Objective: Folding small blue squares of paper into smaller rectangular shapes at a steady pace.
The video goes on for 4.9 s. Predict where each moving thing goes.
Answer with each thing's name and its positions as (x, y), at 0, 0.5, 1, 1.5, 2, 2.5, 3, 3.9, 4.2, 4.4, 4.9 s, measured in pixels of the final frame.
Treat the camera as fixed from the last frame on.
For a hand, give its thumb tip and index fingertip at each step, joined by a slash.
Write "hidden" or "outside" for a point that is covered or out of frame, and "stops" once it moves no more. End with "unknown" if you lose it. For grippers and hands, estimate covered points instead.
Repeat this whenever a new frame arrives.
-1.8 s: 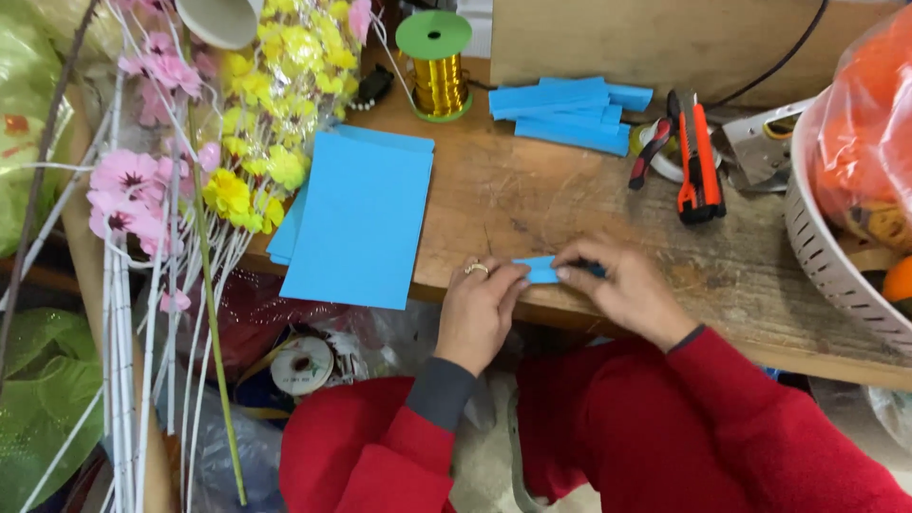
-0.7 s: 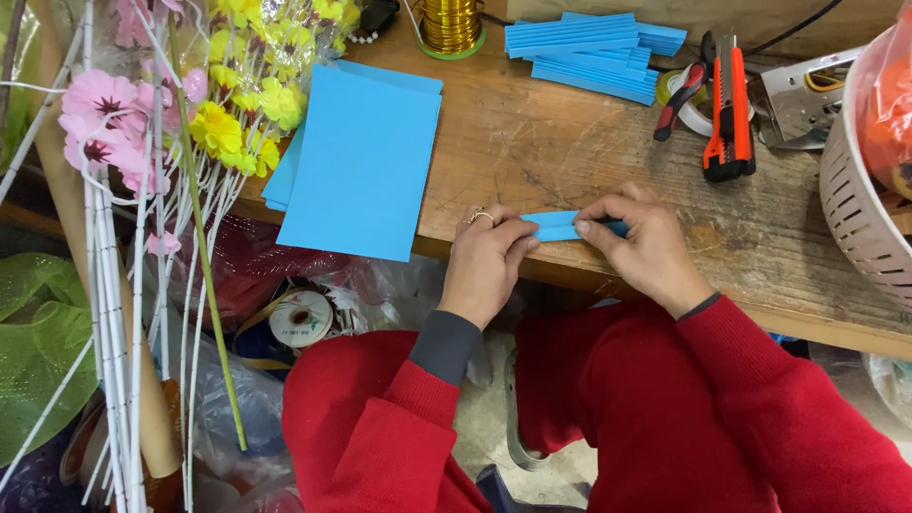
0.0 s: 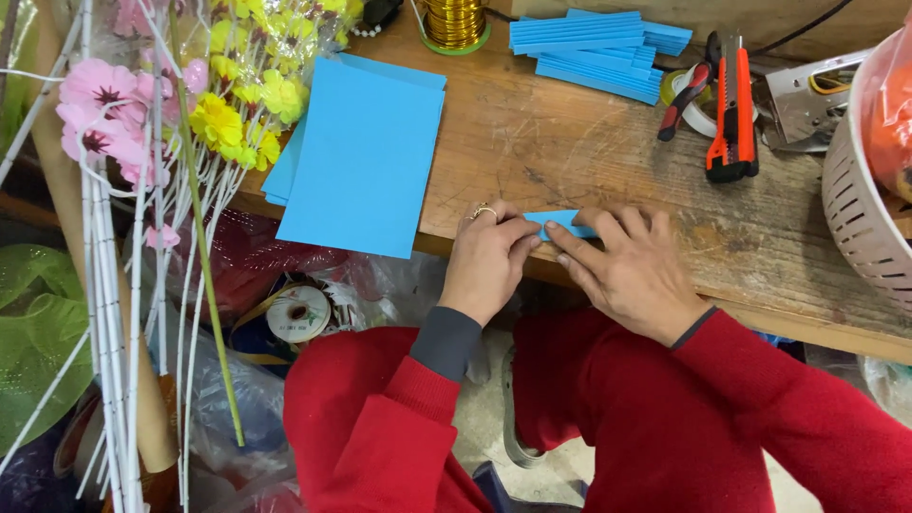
pleated blue paper strip: (553, 225) (570, 222) (564, 224) (565, 222) (524, 262) (583, 220) (568, 230) (567, 227) (563, 225) (558, 228) (565, 224)
left hand: (536, 238)/(538, 233) (528, 243)/(532, 234) (597, 292)/(572, 226) (531, 281)/(491, 229) (544, 262)/(519, 261) (551, 235)/(560, 218) (543, 240)/(555, 236) (548, 231)/(551, 227) stops
right hand: (565, 259)/(554, 234) (632, 255)/(610, 223) (633, 256)/(611, 225) (640, 252)/(627, 233) (593, 306)/(597, 253) (608, 237)/(607, 211) (591, 242)/(585, 233) (589, 231)/(587, 220) (570, 255)/(561, 233) (574, 256)/(567, 239) (643, 256)/(630, 237)

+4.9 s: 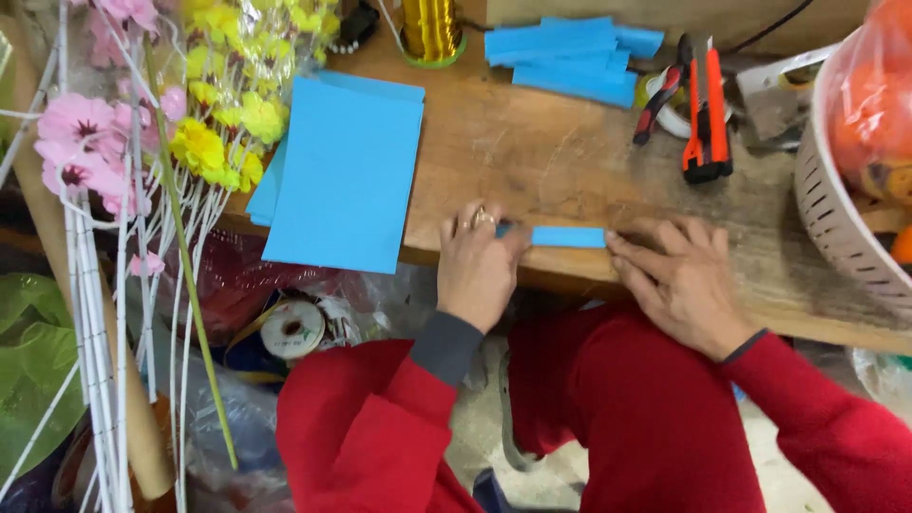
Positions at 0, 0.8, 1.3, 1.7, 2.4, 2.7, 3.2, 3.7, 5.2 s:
pleated blue paper strip: (544, 237) (525, 239) (518, 255) (530, 265) (559, 245) (553, 253) (550, 253) (547, 246) (560, 388)
left hand: (524, 245)/(526, 241) (551, 287)/(531, 232) (504, 279)/(486, 286) (526, 283)/(525, 254) (526, 258)/(541, 241) (524, 265)/(541, 254) (530, 250)/(540, 251) (529, 247)/(533, 245) (572, 377)/(565, 380)
right hand: (621, 265)/(609, 247) (595, 270)/(577, 242) (584, 296)/(574, 268) (589, 316)/(608, 256) (580, 254)/(571, 246) (577, 260)/(569, 254) (570, 255)/(571, 249) (564, 246)/(566, 235) (558, 423)/(566, 441)

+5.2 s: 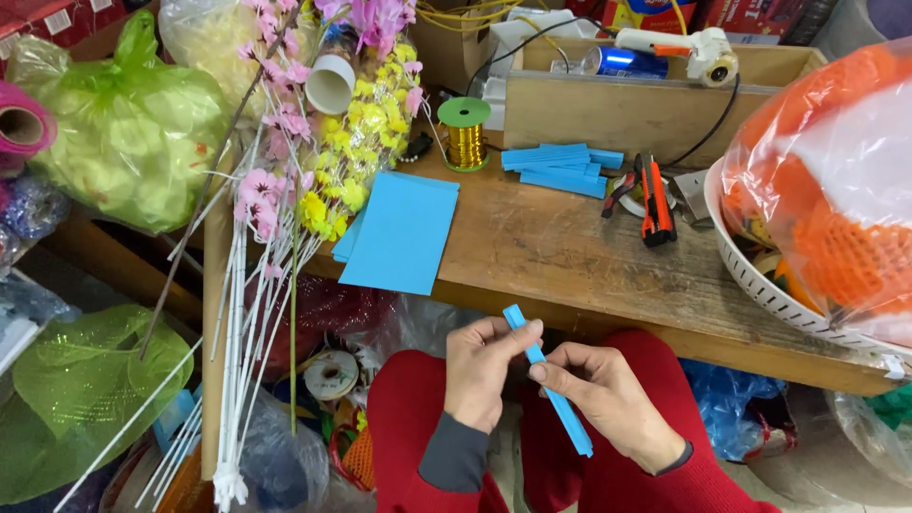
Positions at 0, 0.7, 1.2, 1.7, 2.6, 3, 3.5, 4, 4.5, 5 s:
pleated blue paper strip: (549, 380) (551, 398) (538, 399) (539, 304) (542, 164) stops
blue paper sheet: (402, 234) (402, 234) (402, 234) (402, 234) (393, 223) (471, 219) (500, 278) (516, 257) (534, 232) (529, 224)
left hand: (540, 324)/(537, 330) (537, 325)/(537, 345) (503, 315)/(521, 350) (453, 308)/(499, 334) (399, 324)/(433, 324) (412, 322)/(439, 325) (457, 308)/(454, 304) unknown
right hand: (535, 367)/(542, 385) (558, 430)/(568, 453) (554, 453)/(548, 454) unknown

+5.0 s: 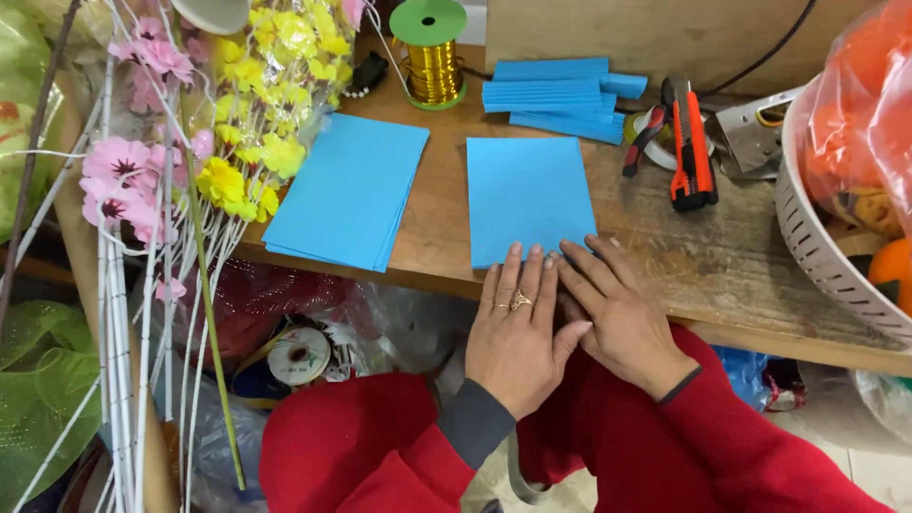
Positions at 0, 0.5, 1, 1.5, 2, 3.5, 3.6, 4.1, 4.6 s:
blue paper sheet: (530, 200) (532, 203) (529, 204) (531, 205) (527, 206) (482, 201) (508, 221) (527, 213) (521, 209)
left hand: (588, 322)/(554, 264) (584, 337)/(546, 269) (580, 338)/(544, 272) (581, 335)/(543, 271) (600, 337)/(559, 263) (525, 264)/(528, 223) (551, 278)/(557, 238) (530, 283)/(531, 264) (516, 271)/(520, 265)
right hand: (564, 299)/(553, 261) (561, 314)/(553, 268) (567, 323)/(551, 266) (565, 321)/(557, 268) (593, 314)/(591, 267) (625, 315)/(636, 274) (599, 319)/(602, 278) (597, 275)/(587, 263) (567, 272)/(560, 263)

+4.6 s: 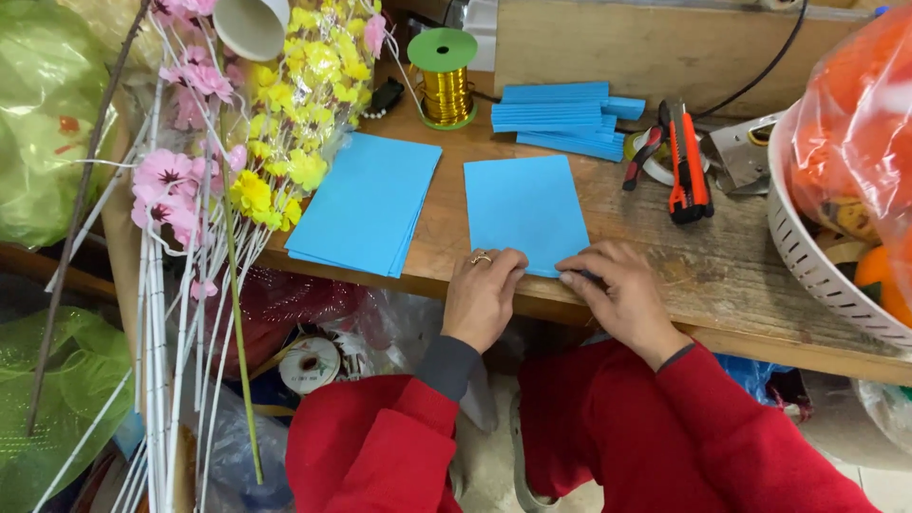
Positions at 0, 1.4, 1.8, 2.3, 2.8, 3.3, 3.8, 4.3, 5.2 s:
blue paper sheet: (524, 215) (526, 215) (527, 214) (525, 214) (528, 216) (523, 218) (491, 159) (525, 222) (527, 225)
left hand: (520, 274)/(523, 269) (541, 300)/(530, 271) (537, 305)/(529, 270) (537, 307)/(528, 271) (595, 333)/(557, 271) (491, 301)/(448, 289) (517, 257)/(522, 225) (543, 283)/(544, 266) (525, 284)/(525, 277)
right hand: (567, 275)/(561, 267) (566, 296)/(547, 277) (548, 298)/(540, 275) (603, 293)/(591, 269) (605, 293)/(596, 271) (600, 297)/(587, 278) (625, 291)/(629, 254) (583, 277)/(580, 269) (578, 280)/(561, 273)

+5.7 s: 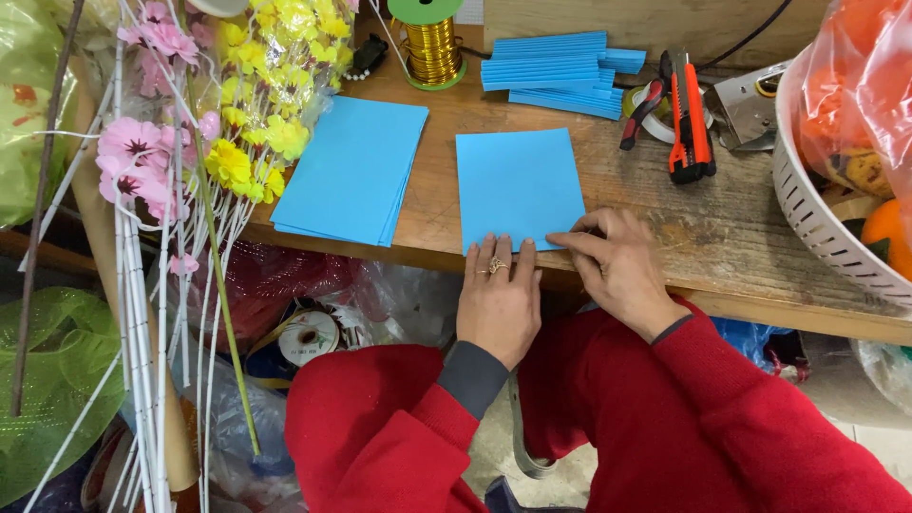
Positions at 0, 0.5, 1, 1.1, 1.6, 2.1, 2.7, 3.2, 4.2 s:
blue paper sheet: (520, 190) (518, 190) (520, 190) (520, 187) (518, 190) (526, 185) (530, 186) (494, 142) (518, 186)
left hand: (537, 271)/(528, 241) (536, 276)/(529, 241) (534, 280)/(527, 242) (536, 279)/(528, 241) (551, 284)/(515, 238) (498, 272)/(473, 229) (487, 271)/(443, 245) (484, 236)/(479, 202) (513, 237)/(521, 238)
right hand: (577, 249)/(557, 241) (551, 271)/(539, 248) (591, 266)/(579, 246) (592, 267)/(579, 247) (590, 267)/(575, 241) (594, 268)/(579, 246) (543, 296)/(540, 241) (579, 265)/(588, 215) (555, 247)/(552, 234)

